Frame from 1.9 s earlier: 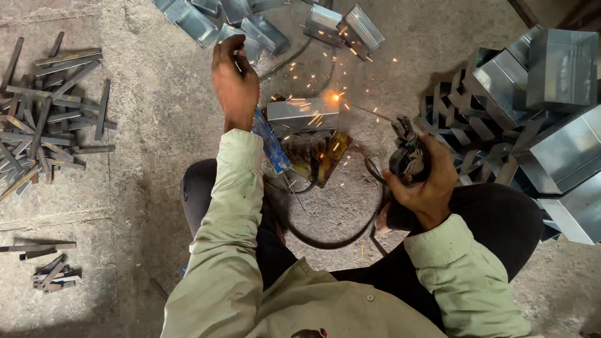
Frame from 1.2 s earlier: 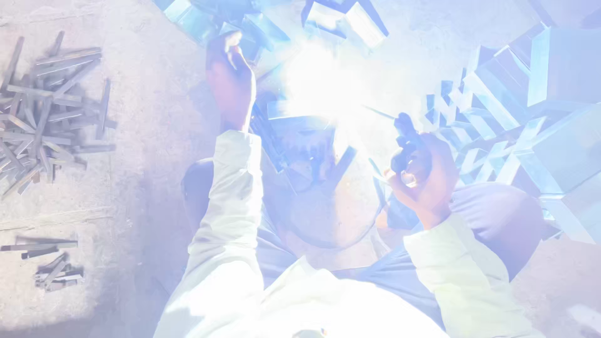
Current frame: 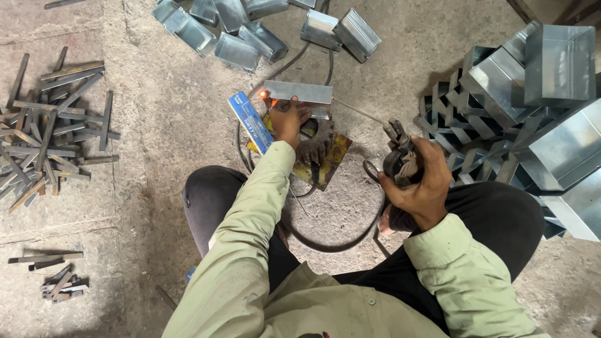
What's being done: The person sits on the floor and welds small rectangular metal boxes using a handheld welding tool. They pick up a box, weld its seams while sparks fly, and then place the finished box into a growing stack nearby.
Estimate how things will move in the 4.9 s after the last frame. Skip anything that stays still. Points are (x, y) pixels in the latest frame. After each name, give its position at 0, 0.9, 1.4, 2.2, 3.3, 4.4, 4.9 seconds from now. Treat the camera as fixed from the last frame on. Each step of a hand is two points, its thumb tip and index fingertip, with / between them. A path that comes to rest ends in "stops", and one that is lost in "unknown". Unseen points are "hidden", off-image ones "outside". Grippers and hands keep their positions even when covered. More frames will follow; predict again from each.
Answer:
welding electrode holder: (402, 157) (396, 153) (435, 142) (406, 151) (408, 151) (440, 158) (473, 152)
rectangular sheet metal box: (298, 98) (296, 97) (303, 96) (304, 95) (305, 97) (297, 97) (239, 6)
left hand: (295, 97)/(291, 99) (296, 97)/(298, 101) (298, 97)/(297, 102) (300, 96)/(297, 103) (302, 97)/(301, 103) (293, 97)/(289, 96) (247, 18)/(240, 0)
right hand: (382, 173)/(414, 138) (376, 169)/(406, 134) (427, 137)/(457, 123) (386, 164)/(417, 129) (386, 163)/(416, 129) (417, 162)/(457, 134) (440, 158)/(494, 140)

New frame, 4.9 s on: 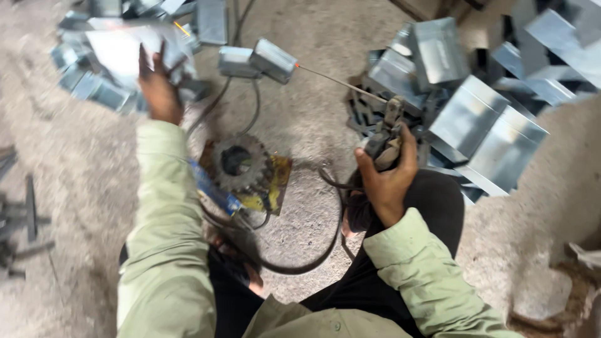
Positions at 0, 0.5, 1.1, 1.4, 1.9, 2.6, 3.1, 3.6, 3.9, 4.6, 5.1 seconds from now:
welding electrode holder: (385, 139) (398, 139) (406, 157) (376, 148) (328, 166) (323, 165) (320, 165) (319, 165) (321, 166) (334, 154) (338, 154)
rectangular sheet metal box: (467, 118) (467, 118) (390, 104) (249, 145) (232, 159) (233, 151) (234, 149) (234, 150) (235, 151) (229, 151) (224, 130)
left hand: (154, 62)/(144, 46) (409, 106)/(407, 91) (355, 105)/(356, 91) (234, 158)/(232, 134) (242, 178)/(234, 154) (251, 181)/(244, 176) (250, 178)/(242, 173) (253, 178)/(244, 170) (256, 174)/(246, 167) (260, 157)/(260, 159) (229, 131)/(225, 130)
right hand: (359, 151)/(398, 124) (357, 153)/(430, 129) (371, 161)/(435, 138) (347, 160)/(390, 128) (313, 182)/(333, 148) (312, 180)/(327, 147) (310, 182)/(324, 148) (308, 182)/(321, 148) (309, 183)/(321, 149) (317, 168)/(340, 139) (320, 166)/(346, 138)

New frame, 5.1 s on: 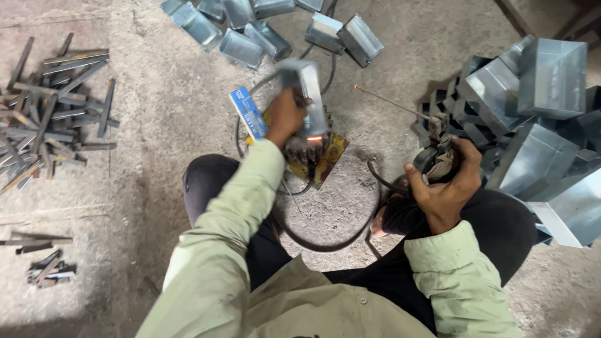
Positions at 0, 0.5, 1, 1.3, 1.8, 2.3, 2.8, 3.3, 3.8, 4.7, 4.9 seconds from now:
welding electrode holder: (436, 156) (407, 149) (391, 145) (395, 145) (394, 145) (394, 144) (396, 140) (408, 144) (412, 143) (405, 142) (401, 143)
left hand: (306, 101)/(301, 99) (303, 88)/(310, 89) (301, 64)/(301, 52) (293, 57)/(293, 45) (292, 54)/(292, 48) (293, 55)/(292, 47) (296, 57)/(296, 51) (301, 70)/(297, 48) (313, 118)/(315, 114) (304, 102)/(305, 96) (309, 118)/(310, 99)
right hand: (409, 162)/(453, 143) (381, 156)/(423, 132) (369, 155)/(404, 129) (372, 154)/(409, 129) (371, 154)/(406, 129) (373, 154)/(407, 129) (373, 154)/(404, 129) (383, 152)/(423, 129) (386, 150)/(429, 127) (381, 151)/(422, 126) (378, 154)/(416, 127)

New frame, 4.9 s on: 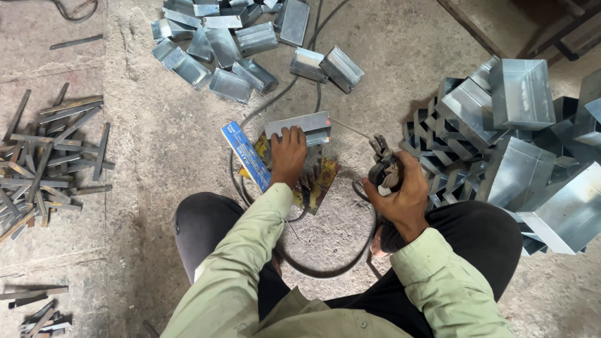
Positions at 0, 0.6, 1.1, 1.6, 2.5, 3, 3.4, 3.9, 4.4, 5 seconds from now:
welding electrode holder: (386, 167) (384, 161) (384, 163) (387, 161) (322, 173) (326, 172) (355, 159) (404, 154) (455, 163) (465, 168)
rectangular sheet metal box: (298, 131) (298, 127) (298, 127) (298, 129) (304, 123) (305, 124) (305, 126) (278, 95) hidden hidden
rectangular sheet metal box: (516, 174) (516, 174) (516, 174) (516, 174) (516, 174) (516, 174) (516, 174) (516, 174) (516, 174) (490, 158)
left hand: (298, 145)/(297, 126) (301, 151)/(297, 124) (299, 146)/(297, 124) (299, 149)/(299, 125) (314, 151)/(304, 127) (309, 152)/(307, 133) (310, 141)/(305, 123) (268, 90)/(267, 86) (442, 141)/(441, 137) (466, 148)/(455, 137)
right hand: (365, 179)/(398, 151) (365, 175)/(390, 152) (365, 175)/(394, 148) (366, 172)/(393, 146) (309, 188)/(325, 158) (312, 186)/(330, 155) (334, 172)/(367, 144) (380, 161)/(428, 142) (429, 166)/(482, 158) (432, 175)/(492, 168)

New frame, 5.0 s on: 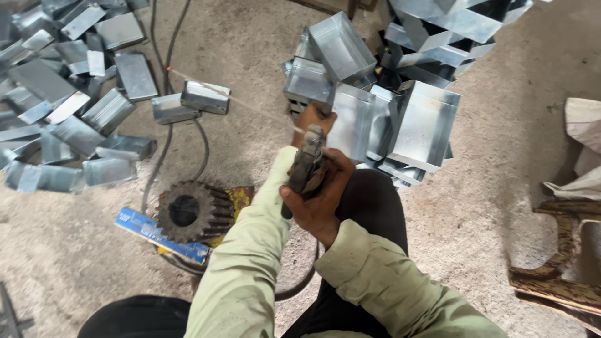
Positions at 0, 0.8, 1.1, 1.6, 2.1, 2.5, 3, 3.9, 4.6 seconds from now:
welding electrode holder: (307, 164) (238, 208) (231, 208) (231, 203) (231, 203) (232, 198) (239, 199) (184, 253) (179, 257)
rectangular sheet metal box: (349, 122) (162, 218) (160, 214) (170, 206) (171, 200) (166, 200) (170, 202) (177, 196) (176, 196)
left hand: (338, 116)/(326, 111) (173, 213)/(162, 200) (187, 219)/(176, 209) (202, 214)/(200, 218) (202, 210)/(200, 215) (203, 214)/(200, 217) (205, 212)/(196, 212) (214, 215)/(201, 212) (220, 209)/(210, 206)
right hand: (285, 187)/(328, 151) (227, 226)/(235, 189) (224, 226)/(226, 190) (227, 223)/(228, 187) (224, 223)/(227, 185) (225, 219)/(225, 194) (226, 214)/(232, 180) (189, 271)/(174, 242) (184, 274)/(167, 246)

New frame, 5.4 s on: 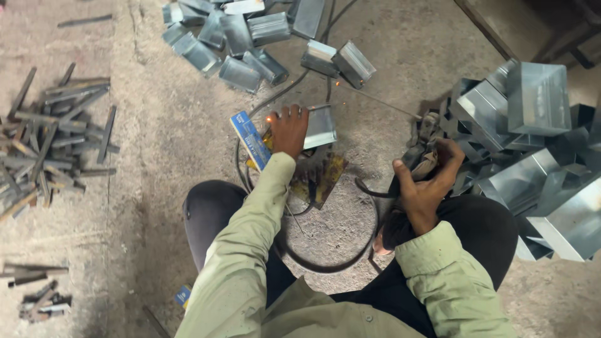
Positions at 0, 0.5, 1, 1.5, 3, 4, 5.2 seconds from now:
welding electrode holder: (421, 152) (414, 166) (394, 167) (382, 163) (384, 158) (327, 170) (418, 152)
left hand: (303, 124)/(303, 116) (294, 137)/(302, 128) (292, 128)/(299, 118) (287, 104)/(282, 76) (247, 92)/(239, 66) (218, 93)/(202, 68) (300, 140)/(297, 121)
right hand: (397, 161)/(441, 140) (388, 171)/(429, 148) (372, 178)/(408, 152) (360, 175)/(394, 148) (359, 165)/(396, 141) (314, 183)/(329, 152) (394, 158)/(443, 139)

